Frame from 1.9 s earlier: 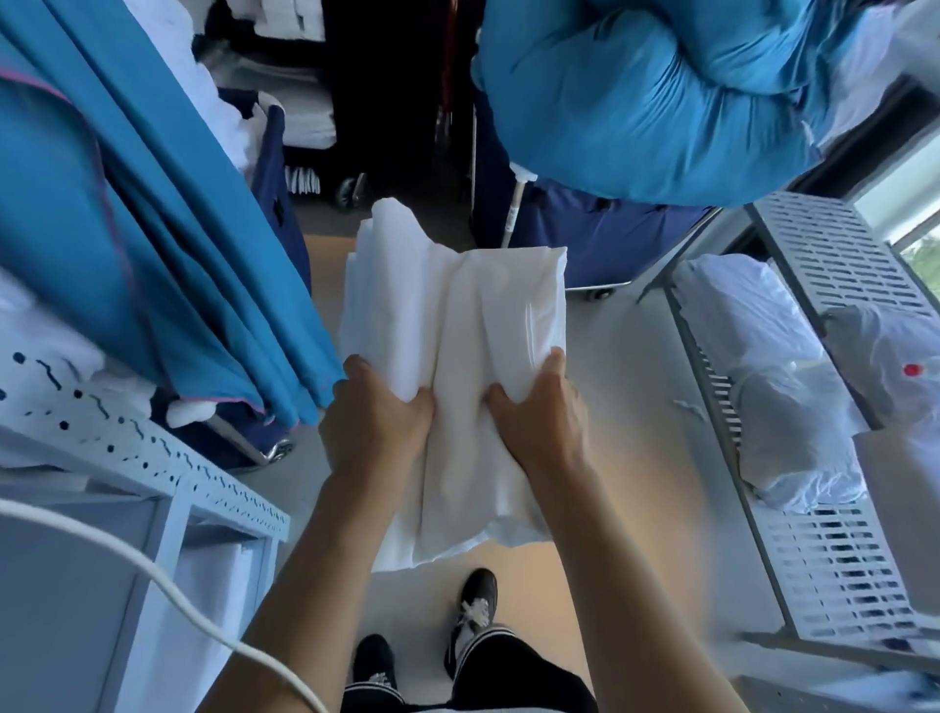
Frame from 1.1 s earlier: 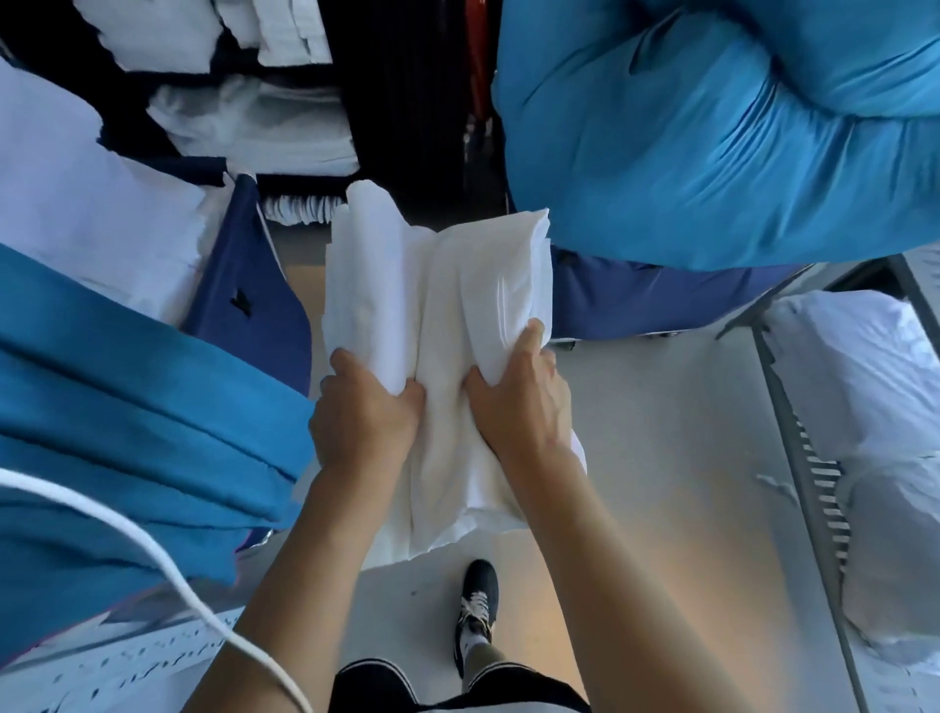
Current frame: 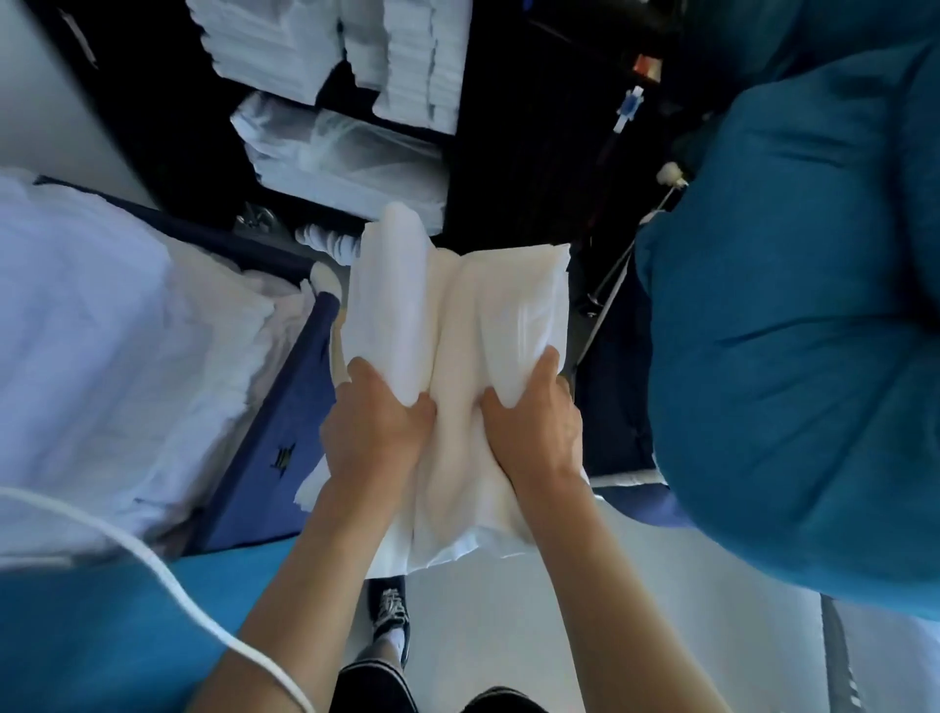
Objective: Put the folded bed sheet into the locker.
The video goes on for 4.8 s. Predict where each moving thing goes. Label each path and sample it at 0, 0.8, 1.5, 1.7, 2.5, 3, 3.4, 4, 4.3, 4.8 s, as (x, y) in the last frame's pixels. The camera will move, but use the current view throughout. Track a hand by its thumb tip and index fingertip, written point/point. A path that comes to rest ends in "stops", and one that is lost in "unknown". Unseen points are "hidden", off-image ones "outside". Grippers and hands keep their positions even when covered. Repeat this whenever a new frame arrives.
folded white bed sheet: (452, 385) (507, 188) (454, 138) (413, 122) (350, 147) (358, 183) (386, 180) (398, 175) stops
left hand: (425, 389)/(374, 379) (484, 206)/(446, 205) (432, 158)/(394, 159) (395, 145)/(361, 147) (347, 172)/(313, 185) (357, 200)/(332, 212) (374, 187)/(354, 187) (383, 156)/(362, 149) (380, 166)/(352, 158) (377, 184)/(356, 180)
right hand: (495, 388)/(548, 354) (526, 208)/(562, 184) (469, 155)/(496, 134) (432, 138)/(459, 115) (369, 153)/(383, 127) (372, 181)/(378, 154) (403, 181)/(421, 166) (414, 160)/(435, 154) (412, 177)/(440, 165) (406, 179)/(429, 175)

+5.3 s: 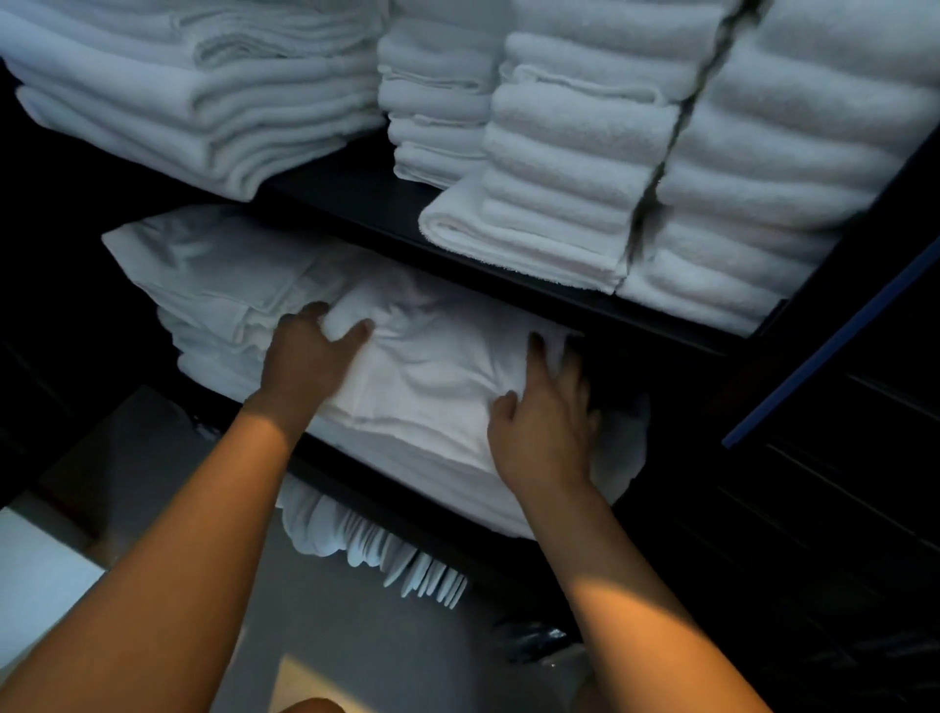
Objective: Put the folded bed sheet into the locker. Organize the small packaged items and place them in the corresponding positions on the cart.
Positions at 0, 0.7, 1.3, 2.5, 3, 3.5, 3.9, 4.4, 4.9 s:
folded white bed sheet: (433, 368) (446, 349) (456, 337) (427, 354) (427, 354) (427, 354) hidden hidden hidden
left hand: (380, 322)/(336, 315) (351, 413)/(405, 350) (369, 390)/(400, 328) (32, 513)/outside outside unknown
right hand: (508, 396)/(537, 337) (480, 437)/(426, 359) (444, 434)/(432, 350) (108, 510)/(120, 427) outside unknown

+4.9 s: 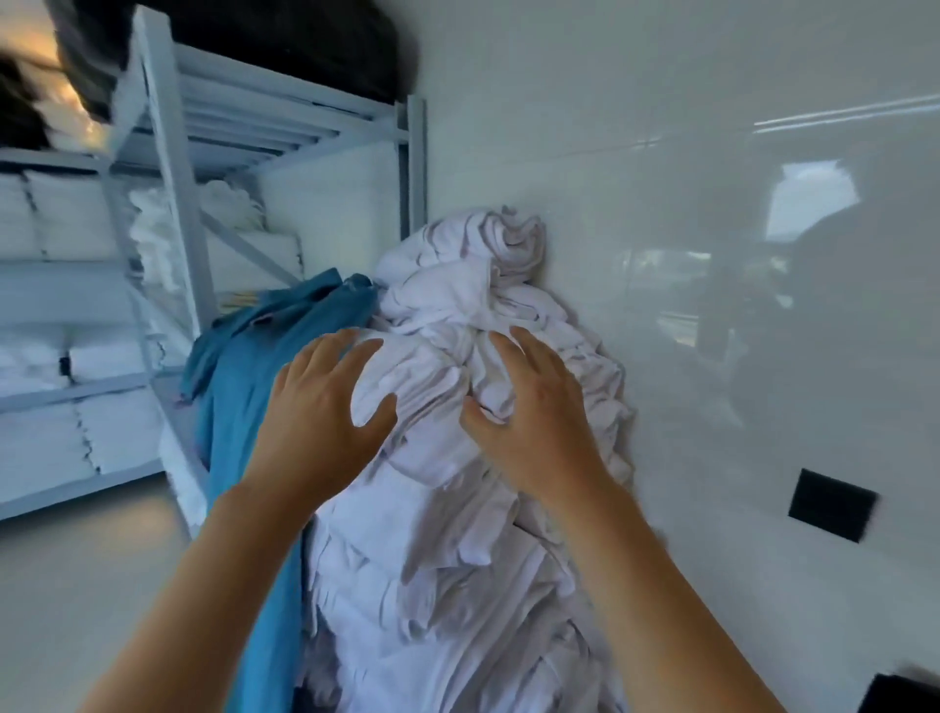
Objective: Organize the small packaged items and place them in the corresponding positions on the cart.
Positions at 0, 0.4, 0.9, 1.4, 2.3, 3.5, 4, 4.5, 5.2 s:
left hand: (393, 394)/(377, 344) (228, 337)/(215, 287) (9, 291)/(2, 252) outside outside (42, 249)/(53, 233) (125, 242)/(135, 228) (184, 248)/(201, 237) (226, 281)/(243, 272)
right hand: (465, 396)/(495, 332) (299, 337)/(328, 274) (93, 280)/(123, 227) outside/(3, 228) outside (88, 247)/(105, 224) (157, 240)/(170, 219) (211, 250)/(224, 231) (241, 285)/(258, 271)

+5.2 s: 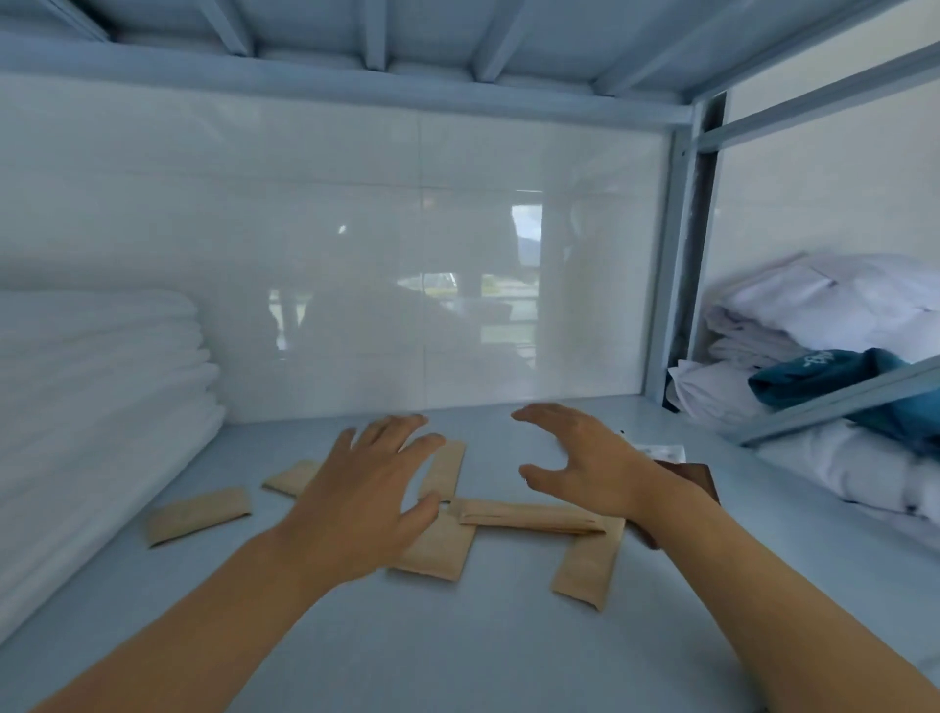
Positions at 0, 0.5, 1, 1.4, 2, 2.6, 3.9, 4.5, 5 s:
bunch of long kraft packets: (529, 516) (497, 514) (506, 489) (491, 513) (461, 509) (462, 508) (491, 524) (408, 477) (402, 472)
left hand: (437, 486)/(442, 433) (449, 533)/(452, 473) (450, 541)/(442, 503) (460, 536)/(469, 482) (459, 536)/(462, 486) (445, 515)/(441, 518) (492, 549)/(475, 533) (390, 490)/(376, 484) (416, 499)/(373, 496)
right hand: (520, 469)/(512, 410) (523, 524)/(503, 491) (531, 500)/(505, 465) (521, 534)/(495, 479) (492, 534)/(476, 493) (622, 541)/(570, 518) (524, 526)/(499, 496) (485, 489)/(460, 455) (463, 490)/(452, 480)

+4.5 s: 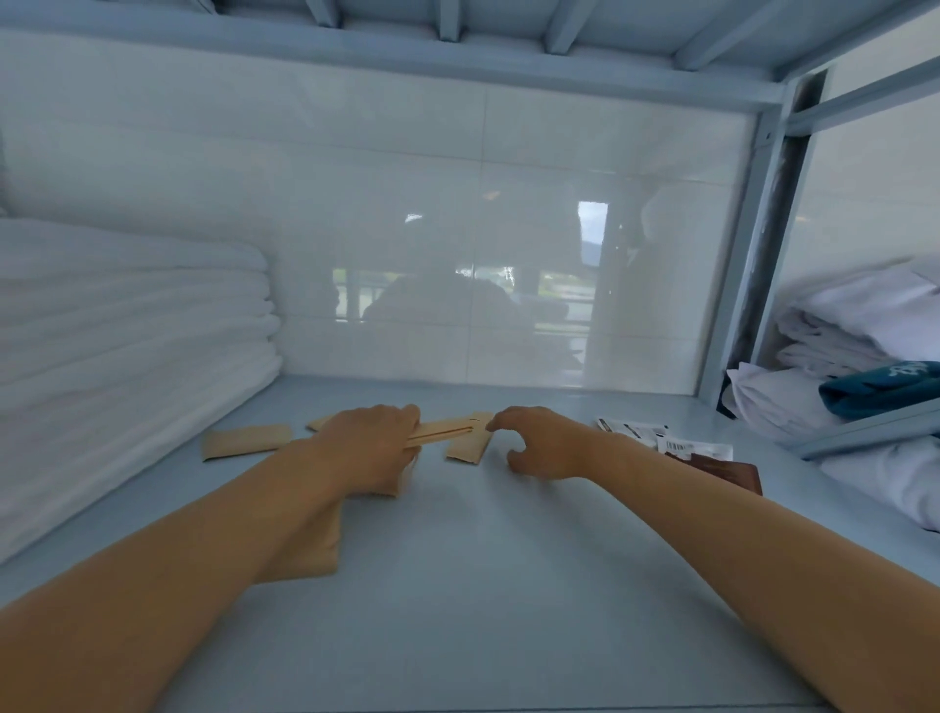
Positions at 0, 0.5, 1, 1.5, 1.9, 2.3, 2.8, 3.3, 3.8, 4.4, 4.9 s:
bunch of long kraft packets: (436, 431) (431, 423) (431, 434) (457, 450) (490, 485) (504, 495) (507, 488) (402, 406) (264, 418) (278, 433) (291, 415)
long kraft packet: (472, 442) (462, 440) (464, 441) (459, 480) hidden hidden hidden hidden hidden hidden hidden
long kraft packet: (247, 440) (247, 440) (247, 440) (247, 440) (247, 440) (247, 440) (247, 440) (258, 440) (269, 440) hidden hidden
small square kraft packet: (319, 425) (319, 425) (319, 425) (319, 425) (319, 425) (319, 425) (319, 425) (332, 425) (344, 426) (359, 429) (374, 466)
left hand: (419, 440)/(406, 433) (441, 451)/(401, 442) (429, 454)/(398, 437) (460, 487)/(429, 459) (496, 515)/(473, 491) (495, 512)/(483, 494) (487, 526)/(485, 493) (367, 423)/(372, 412) (274, 462)/(246, 438) (280, 454)/(254, 452) (297, 435)/(257, 450)
right hand: (512, 456)/(491, 422) (489, 454)/(481, 445) (480, 455)/(482, 408) (496, 474)/(485, 461) (539, 509)/(527, 451) (526, 512)/(511, 481) (527, 500)/(507, 468) (463, 469)/(458, 409) (351, 420)/(359, 400) (361, 441)/(366, 409) (415, 486)/(358, 449)

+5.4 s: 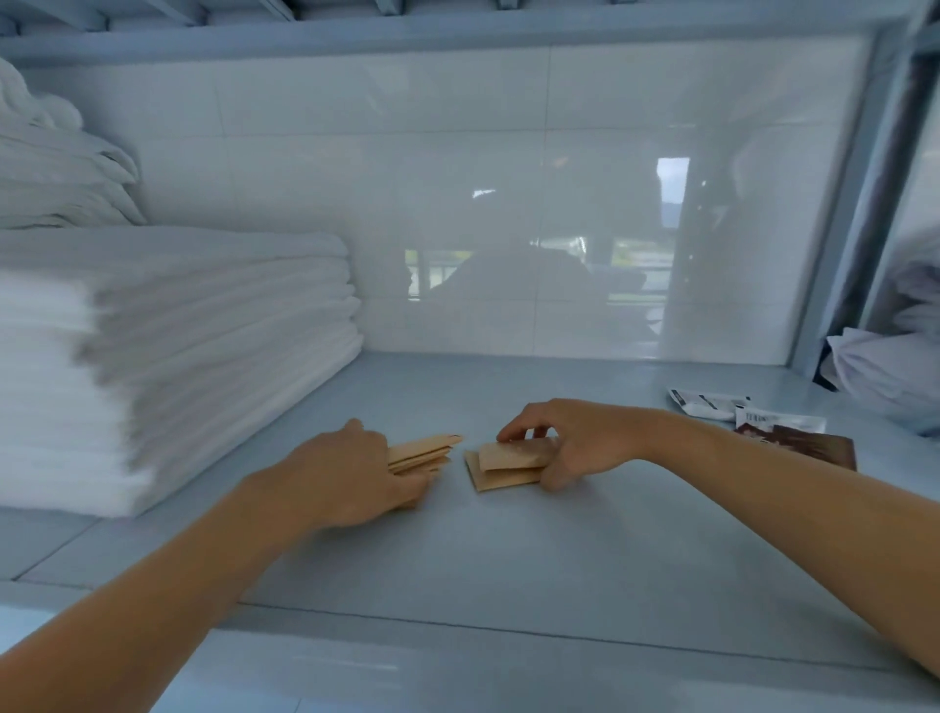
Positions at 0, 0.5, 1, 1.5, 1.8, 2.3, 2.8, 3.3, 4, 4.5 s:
bunch of long kraft packets: (416, 454) (463, 460) (585, 389) (672, 457) (675, 460) (675, 477) (655, 464) (677, 472) (687, 477) (671, 467)
small square kraft packet: (515, 456) (609, 463) (619, 465) hidden hidden hidden hidden hidden hidden hidden
small square kraft packet: (499, 476) (617, 484) (628, 492) hidden hidden hidden hidden hidden hidden hidden
dark red tea sachet: (758, 442) (758, 442) (758, 446) (758, 449) (748, 448) (743, 446) (802, 432) (863, 526) (830, 522) (818, 434)
dark brown tea sachet: (817, 448) (817, 448) (817, 448) (817, 448) (817, 448) (801, 473) hidden hidden hidden hidden
left hand: (433, 478)/(379, 467) (443, 501)/(424, 473) (576, 433)/(567, 412) (683, 509)/(652, 452) (688, 506)/(665, 462) (642, 517)/(643, 480) (628, 497)/(619, 464) (652, 510)/(644, 472) (665, 517)/(651, 477) (650, 503)/(634, 468)
right hand: (543, 480)/(501, 437) (650, 492)/(608, 460) (672, 507)/(629, 430) (766, 439)/(740, 391) (775, 444)/(796, 409) (765, 463)/(791, 441) (865, 428)/(821, 423) (935, 513)/(868, 498) (790, 527)/(809, 511) (772, 409)/(807, 405)

